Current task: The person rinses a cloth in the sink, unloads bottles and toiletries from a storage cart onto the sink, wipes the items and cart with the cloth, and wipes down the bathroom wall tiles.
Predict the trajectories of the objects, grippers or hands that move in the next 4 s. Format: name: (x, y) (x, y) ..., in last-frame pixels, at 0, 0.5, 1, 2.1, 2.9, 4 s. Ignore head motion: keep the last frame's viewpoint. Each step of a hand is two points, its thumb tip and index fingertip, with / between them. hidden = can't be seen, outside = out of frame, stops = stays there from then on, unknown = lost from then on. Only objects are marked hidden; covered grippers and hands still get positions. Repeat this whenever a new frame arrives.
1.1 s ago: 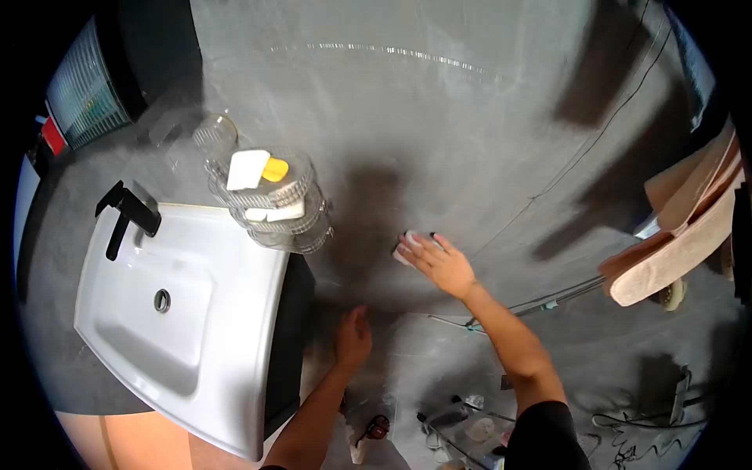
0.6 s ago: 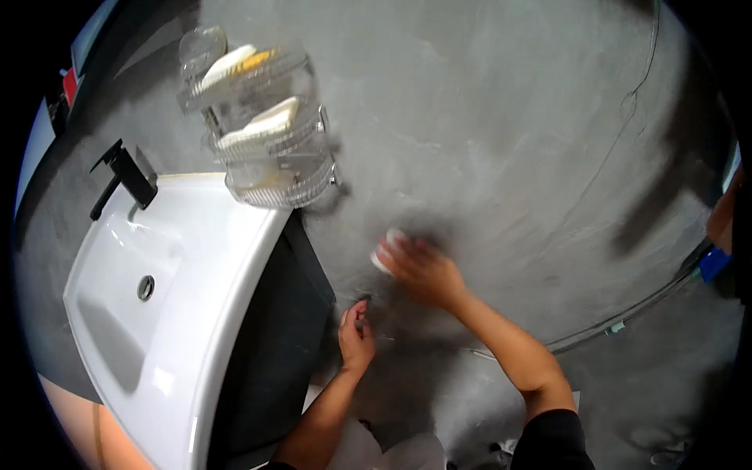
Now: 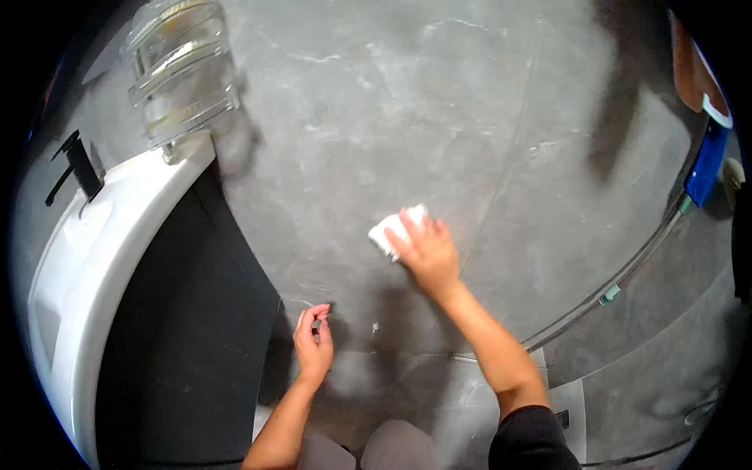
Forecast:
white cleaning cloth: (397, 231) (446, 243) (321, 299) (335, 335) (545, 219) (535, 82)
left hand: (322, 322)/(326, 308) (352, 325)/(357, 316) (323, 346)/(323, 337) (315, 366)/(316, 359) (385, 263)/(383, 215) (416, 197)/(386, 122)
right hand: (401, 254)/(384, 234) (445, 259)/(442, 236) (337, 313)/(322, 300) (346, 345)/(333, 334) (518, 233)/(543, 213) (540, 113)/(543, 72)

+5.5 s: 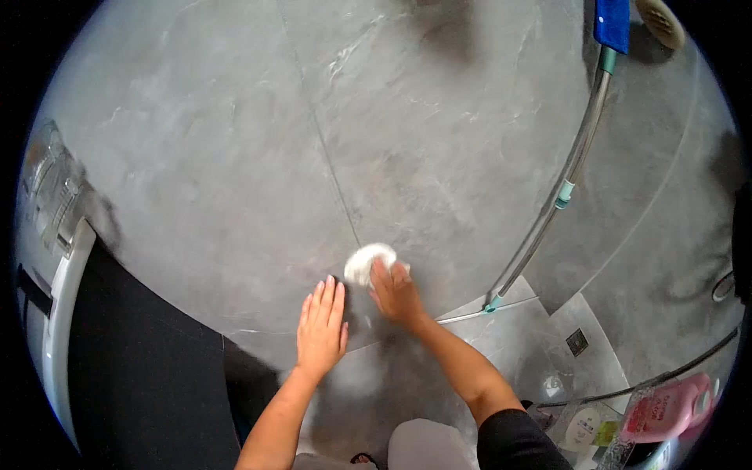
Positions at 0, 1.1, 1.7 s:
white cleaning cloth: (370, 264) (329, 330) (377, 327)
left hand: (344, 326)/(340, 287) (320, 388)/(318, 372) (318, 396)/(310, 382)
right hand: (372, 294)/(372, 266) (348, 330)/(325, 328) (388, 338)/(370, 332)

